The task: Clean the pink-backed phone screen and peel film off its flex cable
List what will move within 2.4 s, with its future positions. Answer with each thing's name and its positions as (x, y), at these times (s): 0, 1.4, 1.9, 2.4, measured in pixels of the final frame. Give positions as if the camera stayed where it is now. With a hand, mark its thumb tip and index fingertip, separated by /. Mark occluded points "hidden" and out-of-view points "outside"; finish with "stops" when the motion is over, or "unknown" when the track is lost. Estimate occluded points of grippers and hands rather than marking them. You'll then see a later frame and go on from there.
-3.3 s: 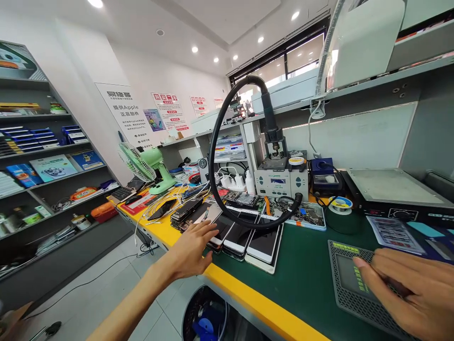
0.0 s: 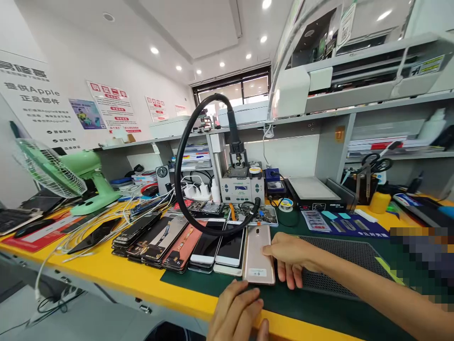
white phone with gold back: (259, 254) hidden hidden (268, 264)
right hand: (261, 260)/(268, 272) (292, 216)/(297, 232) (292, 217)/(294, 231) (292, 218)/(296, 235)

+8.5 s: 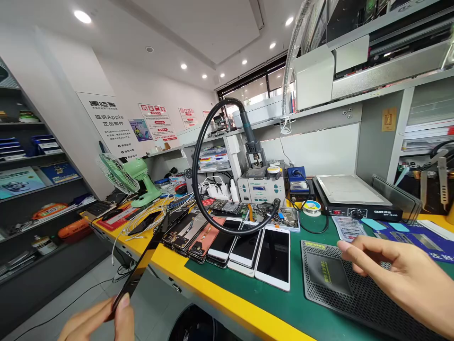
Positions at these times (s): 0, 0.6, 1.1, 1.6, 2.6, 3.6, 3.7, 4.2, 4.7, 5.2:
pink-backed phone screen with flex cable: hidden (280, 288) (370, 244) (369, 259) (372, 282) (364, 281) (364, 280) (366, 287) stops

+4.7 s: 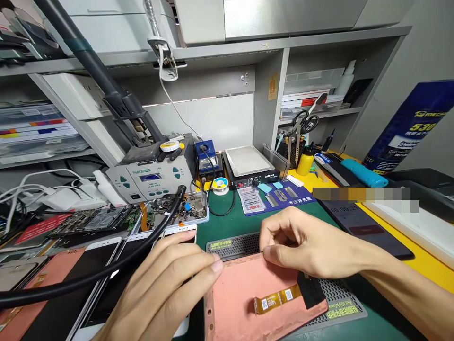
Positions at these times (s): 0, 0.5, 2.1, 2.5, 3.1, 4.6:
left hand: outside/(219, 275) (187, 317)/(222, 268) unknown
right hand: (271, 262)/(274, 265) (269, 261)/(274, 269) (264, 255)/(272, 268) (262, 258)/(266, 270) (263, 259)/(268, 269) (258, 255)/(266, 261)

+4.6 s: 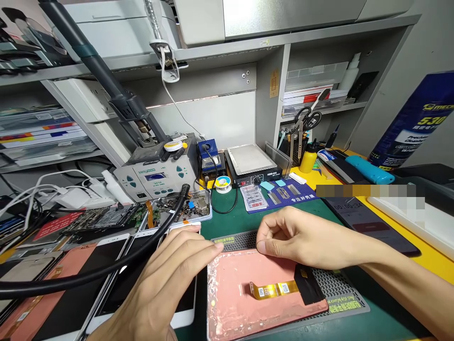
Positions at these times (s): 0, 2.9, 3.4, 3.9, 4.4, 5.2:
pink-backed phone screen with flex cable: (265, 291) (259, 289) (253, 271) (234, 227) (228, 236) (222, 236)
left hand: (207, 323)/(215, 254) (216, 302)/(233, 255) (206, 283)/(224, 246) (224, 294)/(242, 268) (230, 282)/(233, 295) (224, 285)/(226, 300)

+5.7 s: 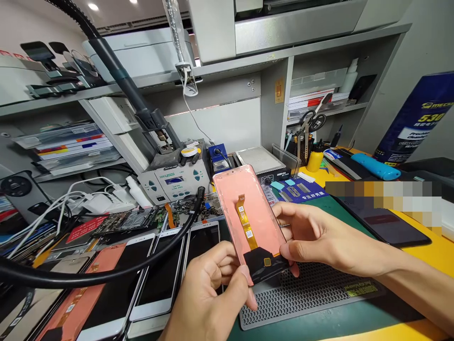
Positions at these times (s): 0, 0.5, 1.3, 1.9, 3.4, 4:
pink-backed phone screen with flex cable: (250, 224) (221, 248) (201, 251) (247, 252) (234, 247) (225, 254)
left hand: (253, 261)/(257, 275) (223, 235)/(234, 245) (227, 241)/(225, 261) (241, 241)/(249, 237) (226, 221)/(262, 245) (222, 229)/(251, 236)
right hand: (277, 252)/(267, 233) (282, 270)/(255, 258) (267, 229)/(266, 245) (266, 230)/(265, 236) (278, 195)/(279, 203) (369, 164)/(372, 158)

